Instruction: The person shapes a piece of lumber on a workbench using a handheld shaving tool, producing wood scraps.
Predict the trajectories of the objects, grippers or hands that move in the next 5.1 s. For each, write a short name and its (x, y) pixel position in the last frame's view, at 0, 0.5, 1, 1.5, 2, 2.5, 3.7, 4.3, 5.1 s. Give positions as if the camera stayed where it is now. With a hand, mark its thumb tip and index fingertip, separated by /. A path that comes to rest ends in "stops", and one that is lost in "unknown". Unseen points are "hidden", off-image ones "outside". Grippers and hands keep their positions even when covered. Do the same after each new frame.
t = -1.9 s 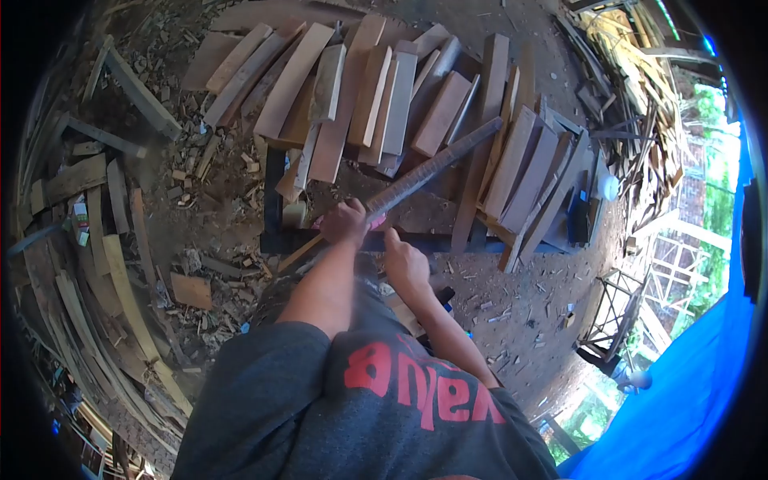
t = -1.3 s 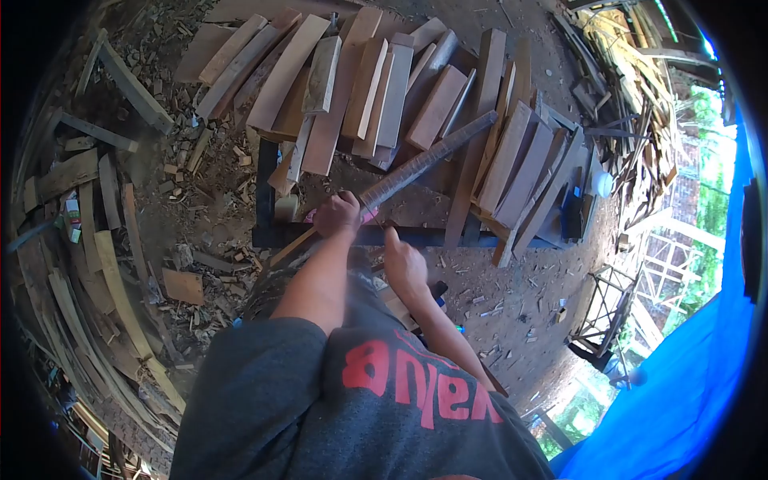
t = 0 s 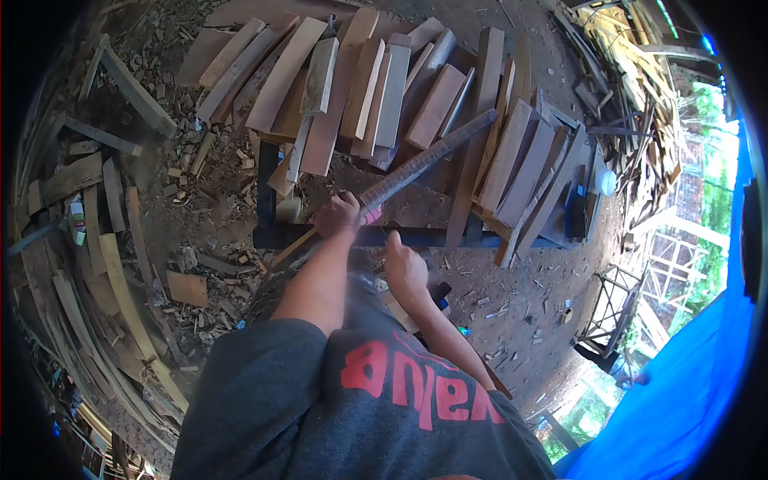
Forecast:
long thin metal blade tool: (383, 221) (374, 213) (372, 210) (369, 206) (372, 208) (380, 221) (371, 207) (381, 222) (382, 224)
right hand: (391, 251)/(392, 245) (389, 246)/(390, 238) (384, 242)/(384, 234) (382, 235)/(381, 227) (384, 239)/(384, 233) (390, 249)/(389, 242) (384, 238)/(382, 232) (393, 253)/(392, 246) (394, 254)/(395, 247)

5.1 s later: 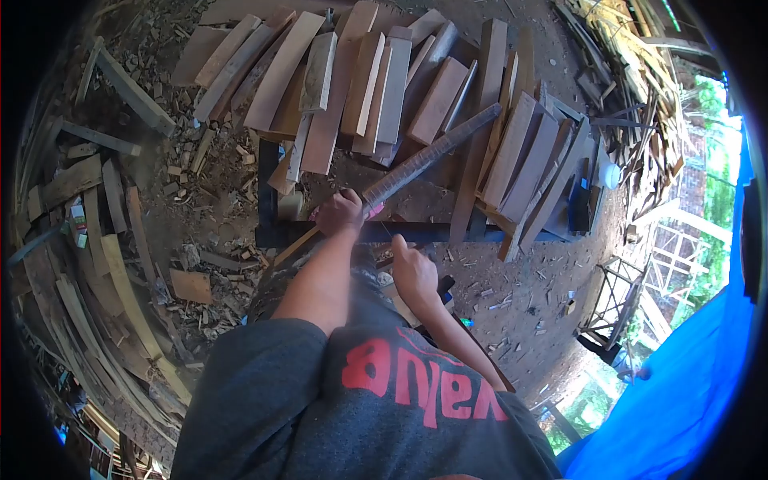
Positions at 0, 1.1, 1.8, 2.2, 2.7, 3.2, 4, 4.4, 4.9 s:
long thin metal blade tool: (385, 222) (372, 200) (387, 227) (439, 255) (419, 243) (399, 218) (373, 218) (373, 217) (381, 225)
left hand: (342, 191)/(342, 205) (342, 190)/(341, 203) (343, 190)/(342, 204) (342, 189)/(343, 204) (369, 213)/(359, 208) (362, 220)/(349, 199) (340, 194)/(340, 214) stops
right hand: (398, 252)/(399, 246) (383, 224)/(383, 220) (407, 264)/(407, 257) (460, 312)/(466, 313) (431, 302)/(437, 306) (414, 271)/(419, 272) (391, 251)/(396, 248) (388, 246)/(392, 244) (398, 258)/(399, 255)

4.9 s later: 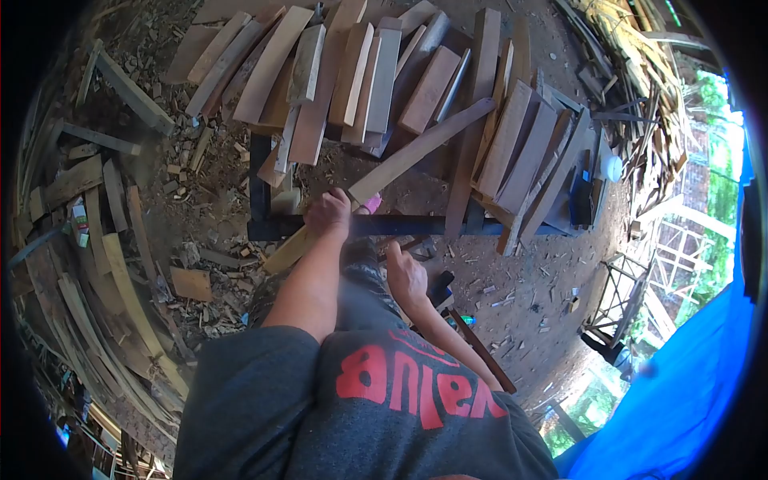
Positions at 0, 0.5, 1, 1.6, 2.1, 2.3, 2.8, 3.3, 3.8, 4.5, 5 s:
long thin metal blade tool: (372, 216) (360, 206) (356, 202) (361, 209) (366, 219) (355, 202) (361, 208) (369, 221) (371, 224) (358, 205) (364, 215)
right hand: (390, 250)/(391, 246) (376, 235)/(378, 231) (371, 227)/(372, 223) (380, 241)/(381, 237) (385, 254)/(387, 249) (372, 228)/(375, 224) (381, 245)/(383, 242) (389, 255)/(391, 252) (395, 263)/(395, 258) (375, 234)/(377, 231) (381, 246)/(383, 243)

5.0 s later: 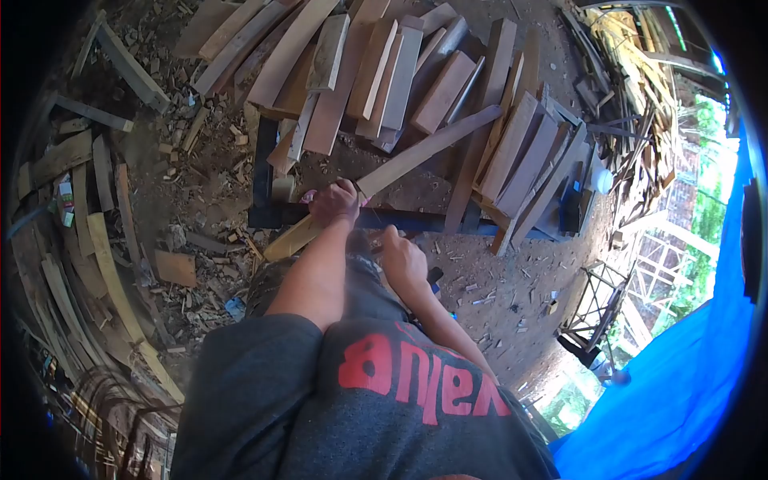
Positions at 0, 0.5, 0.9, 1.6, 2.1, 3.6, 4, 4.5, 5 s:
long thin metal blade tool: (373, 209) (374, 210) (375, 212) (366, 198) (372, 205) (364, 197) (366, 199) (362, 194) (363, 193)
right hand: (388, 241)/(390, 237) (387, 241)/(389, 238) (390, 243)/(391, 239) (382, 227)/(383, 223) (387, 234)/(390, 229) (379, 228)/(382, 225) (382, 233)/(384, 229) (377, 220)/(378, 216) (376, 218)/(378, 214)

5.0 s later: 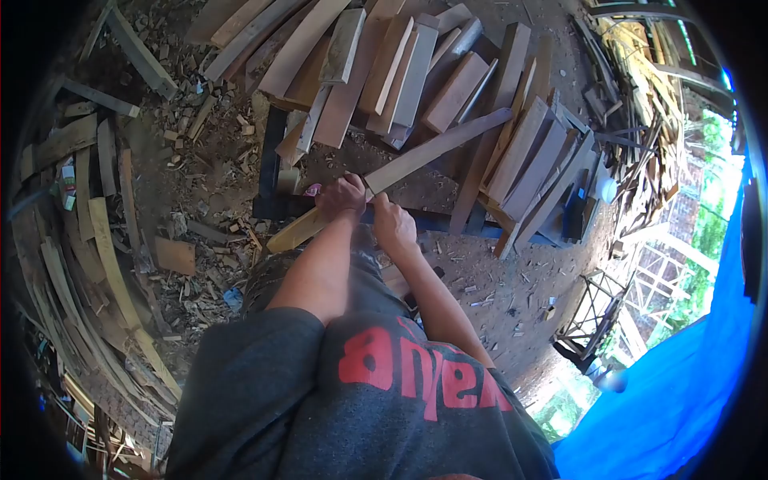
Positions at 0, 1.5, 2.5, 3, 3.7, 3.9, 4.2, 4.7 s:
long thin metal blade tool: (371, 188) (379, 203) (368, 185) (368, 185) (374, 196) (372, 190) (367, 185) (367, 184)
right hand: (382, 214)/(384, 210) (393, 236)/(395, 231) (381, 210)/(384, 206) (382, 211)/(384, 207) (390, 228)/(393, 224) (385, 218)/(387, 214) (380, 209)/(381, 204) (378, 211)/(384, 207)

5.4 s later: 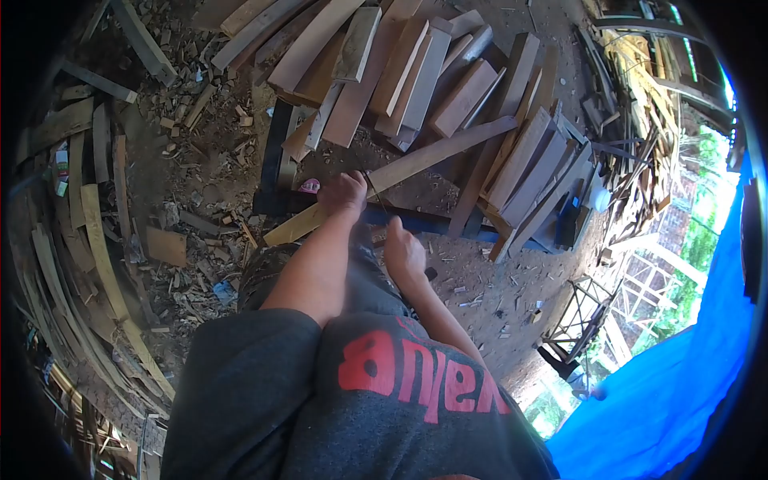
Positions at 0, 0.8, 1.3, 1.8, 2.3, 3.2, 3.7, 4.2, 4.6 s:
right hand: (392, 233)/(394, 229) (393, 238)/(394, 234) (388, 225)/(391, 223) (385, 215)/(386, 213) (387, 220)/(388, 218) (389, 225)/(392, 222) (393, 237)/(395, 232) stops

